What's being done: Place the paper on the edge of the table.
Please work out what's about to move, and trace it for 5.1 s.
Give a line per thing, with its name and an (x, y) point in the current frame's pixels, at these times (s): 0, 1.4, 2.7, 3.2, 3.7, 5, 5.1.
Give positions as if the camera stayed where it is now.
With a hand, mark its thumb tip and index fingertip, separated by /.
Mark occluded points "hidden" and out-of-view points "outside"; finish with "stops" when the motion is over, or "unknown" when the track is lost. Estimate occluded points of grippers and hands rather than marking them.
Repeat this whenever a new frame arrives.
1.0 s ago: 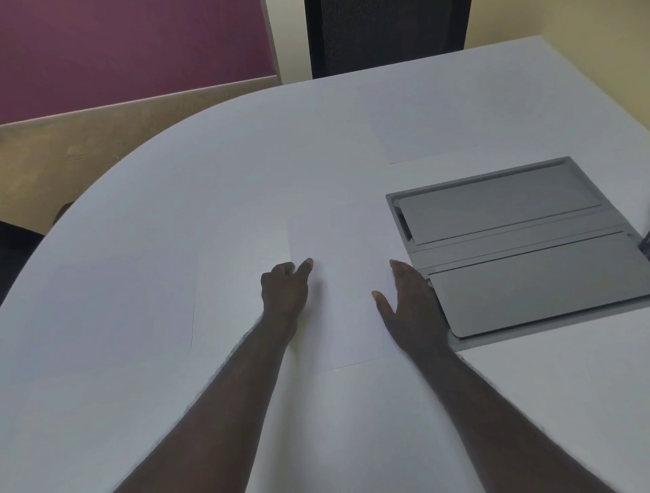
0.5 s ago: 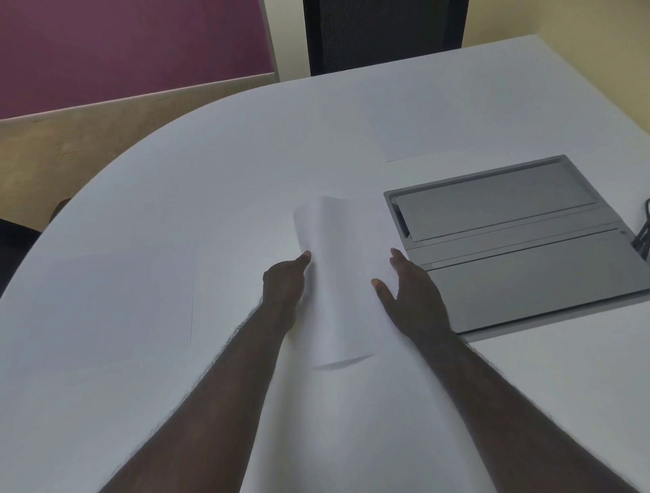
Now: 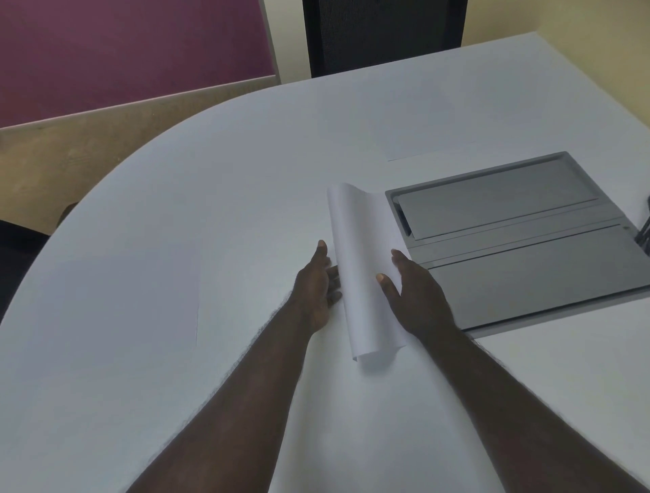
white sheet of paper: (368, 268) (342, 277) hidden hidden hidden outside outside
left hand: (324, 243)/(337, 260) (269, 281)/(278, 289) unknown
right hand: (382, 275)/(394, 253) (407, 257)/(406, 268) unknown

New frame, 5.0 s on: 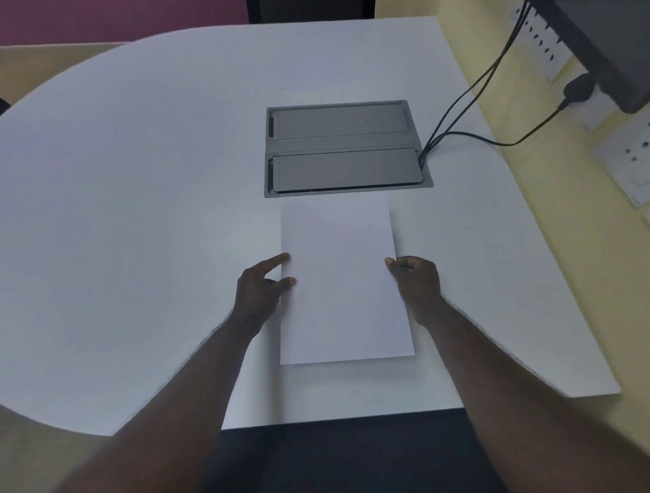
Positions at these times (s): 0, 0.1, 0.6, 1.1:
white sheet of paper: (341, 272) (341, 277) (337, 282) (342, 289)
left hand: (295, 282)/(292, 255) (298, 282)/(293, 256) (304, 292)/(289, 262) (308, 302)/(291, 270)
right hand: (388, 260)/(387, 271) (387, 262)/(386, 271) (382, 268)/(387, 275) (386, 273)/(395, 278)

